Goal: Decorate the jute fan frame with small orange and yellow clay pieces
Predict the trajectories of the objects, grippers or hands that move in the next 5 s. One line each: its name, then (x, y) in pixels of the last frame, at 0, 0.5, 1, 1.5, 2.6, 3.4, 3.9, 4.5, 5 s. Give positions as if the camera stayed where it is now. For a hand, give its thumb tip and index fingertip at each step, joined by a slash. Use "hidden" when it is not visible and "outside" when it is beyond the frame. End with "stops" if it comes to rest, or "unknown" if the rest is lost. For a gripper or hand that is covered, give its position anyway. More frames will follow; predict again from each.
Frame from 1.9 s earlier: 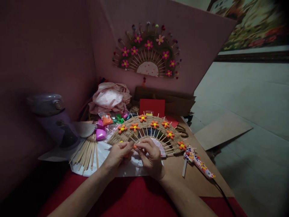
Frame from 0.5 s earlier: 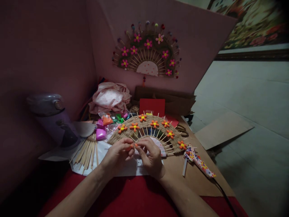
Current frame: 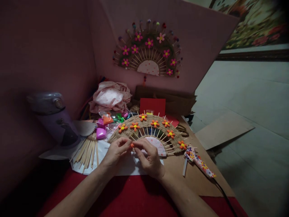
orange clay lump: hidden hidden (128, 145) hidden hidden hidden hidden hidden (126, 155)
small orange clay petal: (132, 145) (133, 147) (139, 146) (136, 146) stops
left hand: (133, 140)/(131, 144) (134, 141)/(131, 145) (132, 139)/(130, 139) (136, 145)/(133, 152) (135, 143)/(132, 151) (135, 142)/(132, 152) (136, 143)/(132, 152) (136, 143)/(134, 151) (136, 142)/(132, 152)
right hand: (135, 149)/(132, 145) (135, 149)/(134, 149) (140, 146)/(139, 147) (136, 149)/(135, 145) (137, 145)/(134, 143) (136, 148)/(135, 147) (136, 147)/(135, 145) stops

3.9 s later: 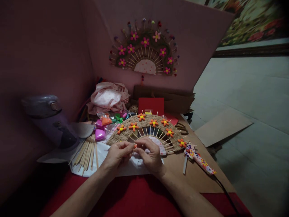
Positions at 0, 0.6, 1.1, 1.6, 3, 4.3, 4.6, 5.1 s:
small orange clay petal: (135, 145) (135, 146) (135, 146) (135, 146) (135, 146) (129, 136) (123, 133) (122, 132)
left hand: (135, 143)/(132, 152) (135, 144)/(133, 151) (135, 142)/(131, 153) (135, 143)/(130, 154) (134, 142)/(134, 148) (109, 128)/(109, 124) (105, 129)/(106, 124) (109, 128)/(106, 126)
right hand: (135, 148)/(134, 146) (136, 147)/(135, 147) (137, 147)/(136, 147) (137, 147)/(135, 147) (136, 148)/(136, 148) (130, 136)/(130, 136) (125, 134)/(126, 136) (123, 133)/(124, 135)

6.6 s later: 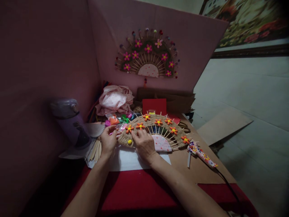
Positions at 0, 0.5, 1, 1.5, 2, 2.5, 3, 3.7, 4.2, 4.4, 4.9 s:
left hand: (119, 128)/(116, 127) (119, 129)/(116, 127) (119, 129)/(116, 127) (113, 127)/(113, 122) (145, 142)/(145, 134) (128, 133)/(129, 133) (131, 133)/(129, 135) (131, 131)/(129, 134) (124, 132)/(124, 132) (126, 131)/(125, 132) (127, 130)/(125, 133)
right hand: (136, 138)/(132, 131) (136, 140)/(132, 132) (136, 140)/(131, 131) (141, 140)/(138, 136) (144, 149)/(141, 148) (141, 162)/(139, 159) (143, 161)/(141, 157) stops

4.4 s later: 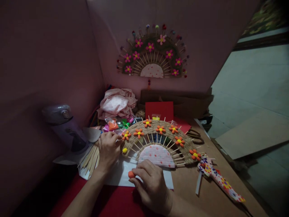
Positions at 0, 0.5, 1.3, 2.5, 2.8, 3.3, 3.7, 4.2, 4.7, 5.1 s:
left hand: (122, 139)/(121, 139) (123, 138)/(121, 141) (121, 138)/(121, 141) (123, 138)/(122, 140) (122, 138)/(122, 138) (123, 138)/(125, 135) (126, 140)/(126, 136) (127, 141)/(125, 138) (127, 143)/(127, 137) (122, 137)/(122, 137)

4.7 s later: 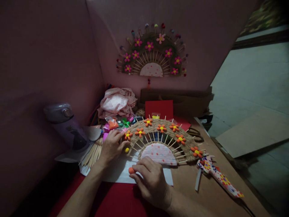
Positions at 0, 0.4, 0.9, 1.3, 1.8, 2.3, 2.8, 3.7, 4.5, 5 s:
orange clay lump: (131, 171) (132, 171) (131, 170) (132, 171) (132, 170) (135, 162) (138, 155) (137, 156) (129, 146) hidden
left hand: (127, 141)/(127, 135) (122, 135)/(123, 135) (125, 136)/(123, 136) (128, 137)/(124, 136) (128, 136)/(124, 135) (144, 157)/(145, 156) (142, 156)/(141, 155) (142, 157)/(137, 156) (129, 142)/(132, 144) (140, 152)/(137, 158)
right hand: (134, 174)/(132, 171) (134, 174)/(132, 172) (135, 174)/(132, 171) (135, 174)/(132, 171) (134, 174)/(132, 171) (145, 159)/(141, 157) (143, 159)/(140, 159) (140, 160)/(137, 158) (143, 155)/(142, 153) (142, 157)/(140, 150)

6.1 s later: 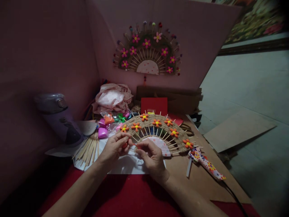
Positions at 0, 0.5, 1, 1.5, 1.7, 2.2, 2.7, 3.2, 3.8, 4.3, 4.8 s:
left hand: (131, 138)/(130, 137) (138, 144)/(134, 149) (137, 142)/(131, 154) (138, 146)/(133, 153) (137, 145)/(133, 154) (139, 146)/(134, 152) (137, 143)/(134, 153) (138, 145)/(134, 153) stops

